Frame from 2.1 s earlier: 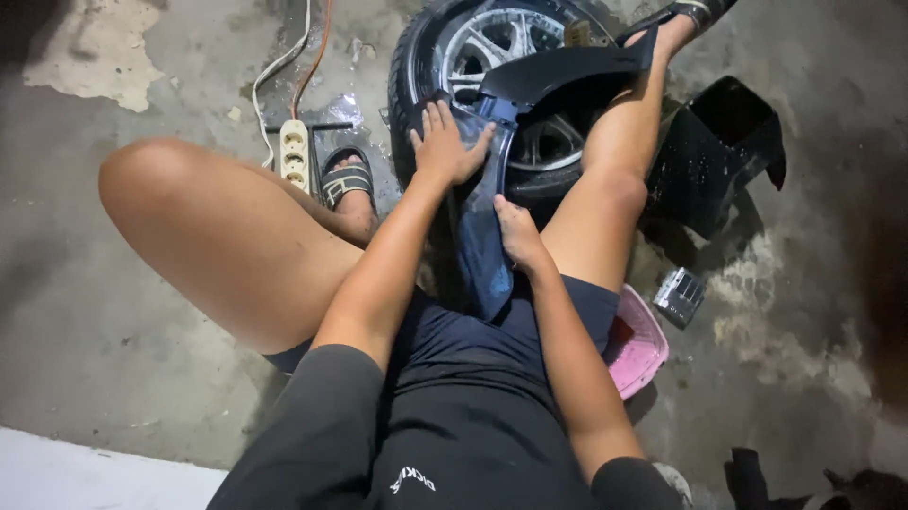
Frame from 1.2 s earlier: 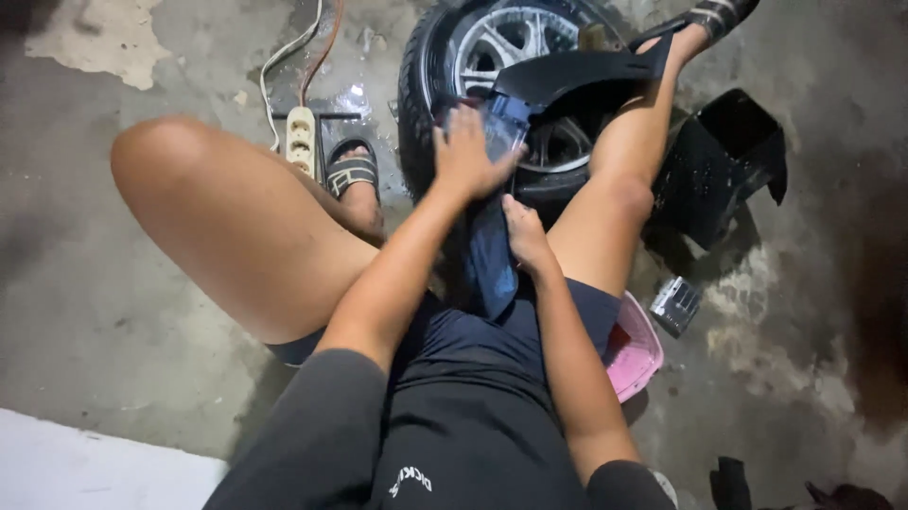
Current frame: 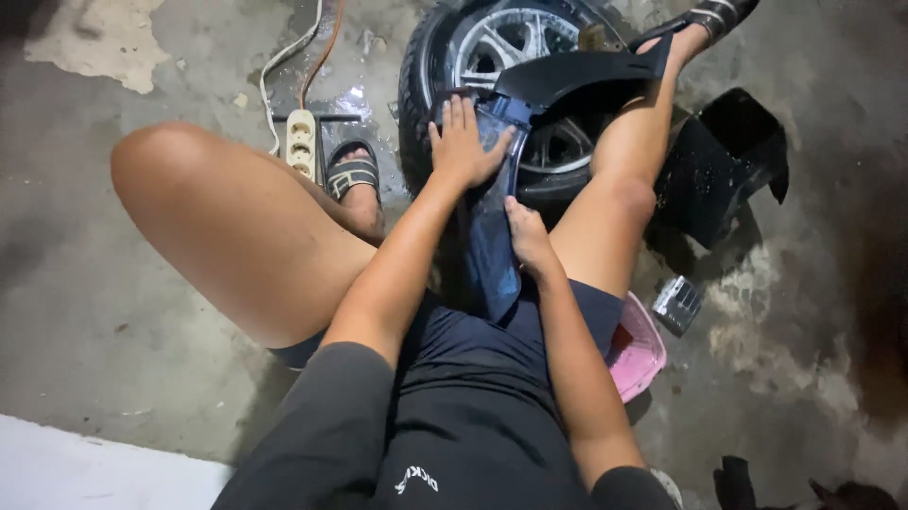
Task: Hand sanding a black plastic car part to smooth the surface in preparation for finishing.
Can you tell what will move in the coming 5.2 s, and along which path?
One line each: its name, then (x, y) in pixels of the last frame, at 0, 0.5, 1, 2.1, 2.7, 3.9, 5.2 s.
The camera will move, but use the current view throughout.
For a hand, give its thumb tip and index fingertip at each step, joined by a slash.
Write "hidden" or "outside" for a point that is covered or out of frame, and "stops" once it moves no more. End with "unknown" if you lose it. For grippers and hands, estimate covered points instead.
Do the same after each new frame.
reddish sandpaper piece: (453, 105) (459, 112) (458, 114) (456, 114) (455, 121) (463, 157) (451, 145)
left hand: (515, 137)/(467, 104) (529, 149)/(475, 113) (519, 149)/(477, 114) (521, 154)/(480, 114) (522, 153)/(475, 109) (529, 189)/(484, 145) (513, 190)/(470, 147)
right hand: (505, 190)/(495, 214) (507, 197)/(493, 200) (503, 193)/(495, 215) (508, 195)/(495, 213) (507, 194)/(500, 213) (506, 203)/(492, 210) (506, 212)/(494, 196)

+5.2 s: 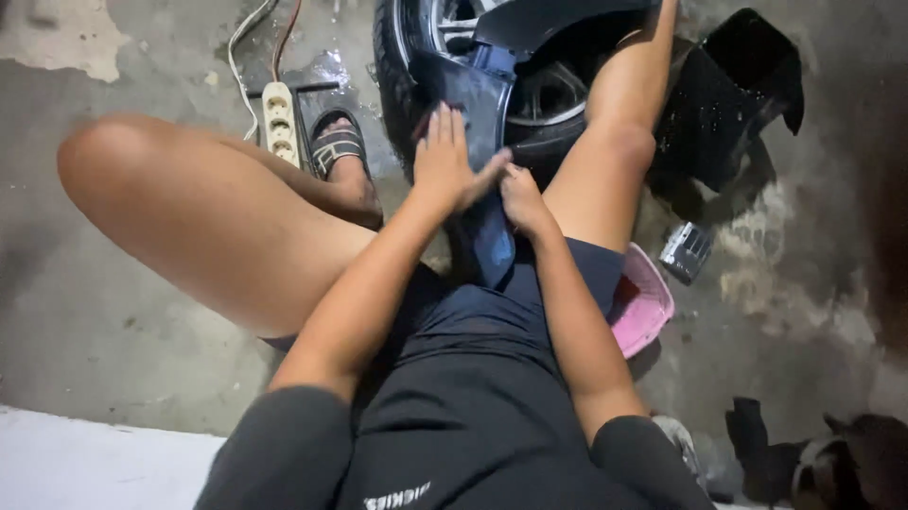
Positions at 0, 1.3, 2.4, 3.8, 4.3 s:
black plastic body panel: (485, 91) (482, 94) (483, 107) (483, 111) (479, 99)
reddish sandpaper piece: (434, 120) (436, 114) (436, 88) (439, 108) (437, 110)
left hand: (502, 163)/(455, 120) (507, 155)/(460, 115) (495, 117)/(461, 82) (510, 138)/(460, 102) (511, 139)/(459, 107)
right hand: (502, 184)/(489, 168) (494, 171)/(480, 185) (492, 171)/(487, 191) (487, 178)/(488, 186) (493, 181)/(485, 174)

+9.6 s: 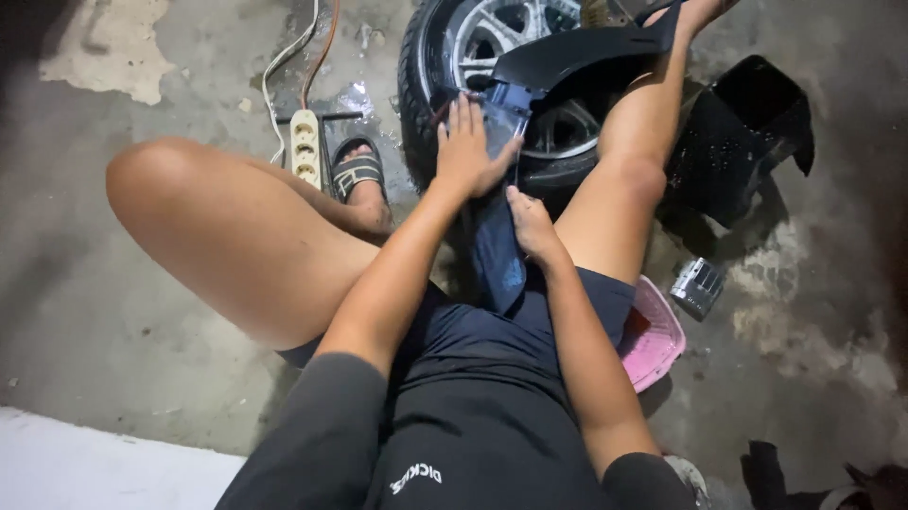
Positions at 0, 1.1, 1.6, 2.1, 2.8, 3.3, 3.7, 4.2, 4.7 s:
reddish sandpaper piece: (455, 108) (452, 123) (454, 127) (461, 134) (461, 124) (454, 118) (455, 116) (457, 124) (480, 124)
left hand: (523, 144)/(476, 109) (519, 154)/(471, 121) (522, 154)/(472, 120) (530, 163)/(481, 131) (525, 151)/(480, 121) (518, 146)/(475, 115) (516, 147)/(473, 116) (528, 153)/(478, 121) (541, 166)/(501, 124)
right hand: (511, 179)/(498, 206) (504, 194)/(496, 209) (504, 188)/(495, 204) (498, 191)/(494, 200) (498, 191)/(497, 198) (503, 183)/(493, 204) (504, 184)/(494, 202) (503, 192)/(505, 186) (508, 201)/(505, 200)

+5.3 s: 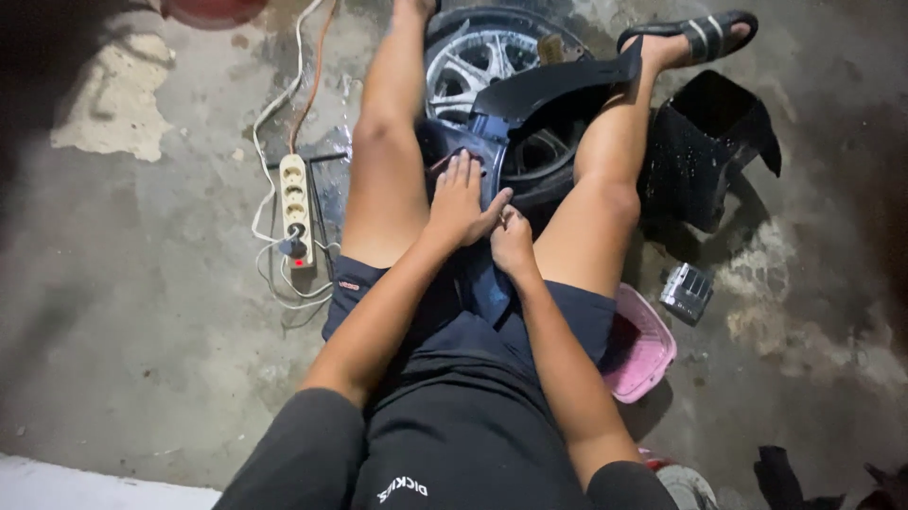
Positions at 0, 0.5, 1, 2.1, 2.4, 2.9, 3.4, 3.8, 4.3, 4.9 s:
reddish sandpaper piece: (453, 162) (444, 170) (441, 154) (443, 164) (441, 152) (445, 161) (439, 153) (441, 162) (438, 143) (440, 151)
left hand: (508, 196)/(473, 164) (503, 197)/(464, 162) (495, 177)/(458, 149) (492, 196)/(464, 161) (498, 189)/(465, 149) (492, 194)/(469, 154) (487, 183)/(459, 146) (496, 192)/(460, 156) (499, 182)/(459, 144) (505, 183)/(458, 148)

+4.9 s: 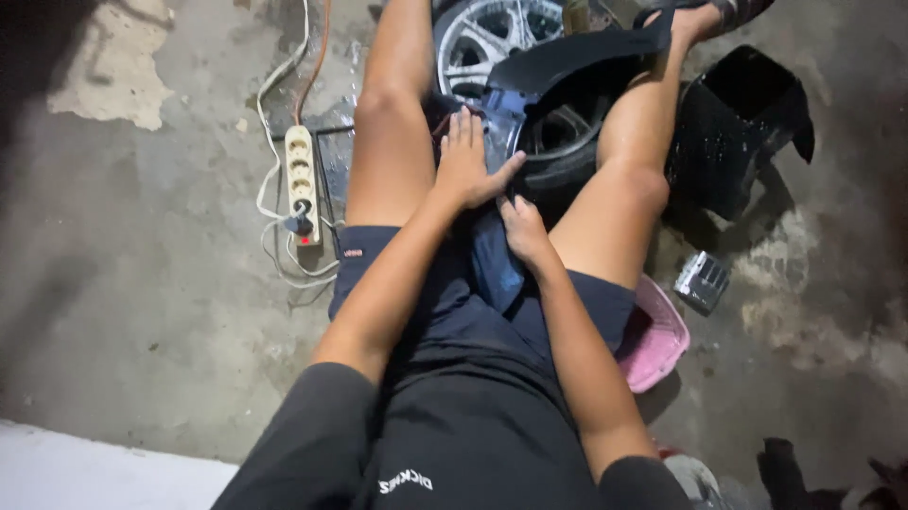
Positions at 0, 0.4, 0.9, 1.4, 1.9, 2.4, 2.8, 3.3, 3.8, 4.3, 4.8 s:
reddish sandpaper piece: (455, 122) (457, 118) (459, 127) (463, 131) (461, 113) (459, 106) (458, 102) (451, 104) (450, 116) (452, 121) (443, 103)
left hand: (524, 160)/(475, 119) (529, 161)/(475, 115) (529, 173)/(479, 124) (527, 177)/(481, 127) (519, 157)/(481, 106) (527, 152)/(481, 102) (522, 149)/(479, 101) (522, 146)/(471, 97) (529, 154)/(473, 106) (528, 149)/(469, 108) (519, 136)/(461, 99)

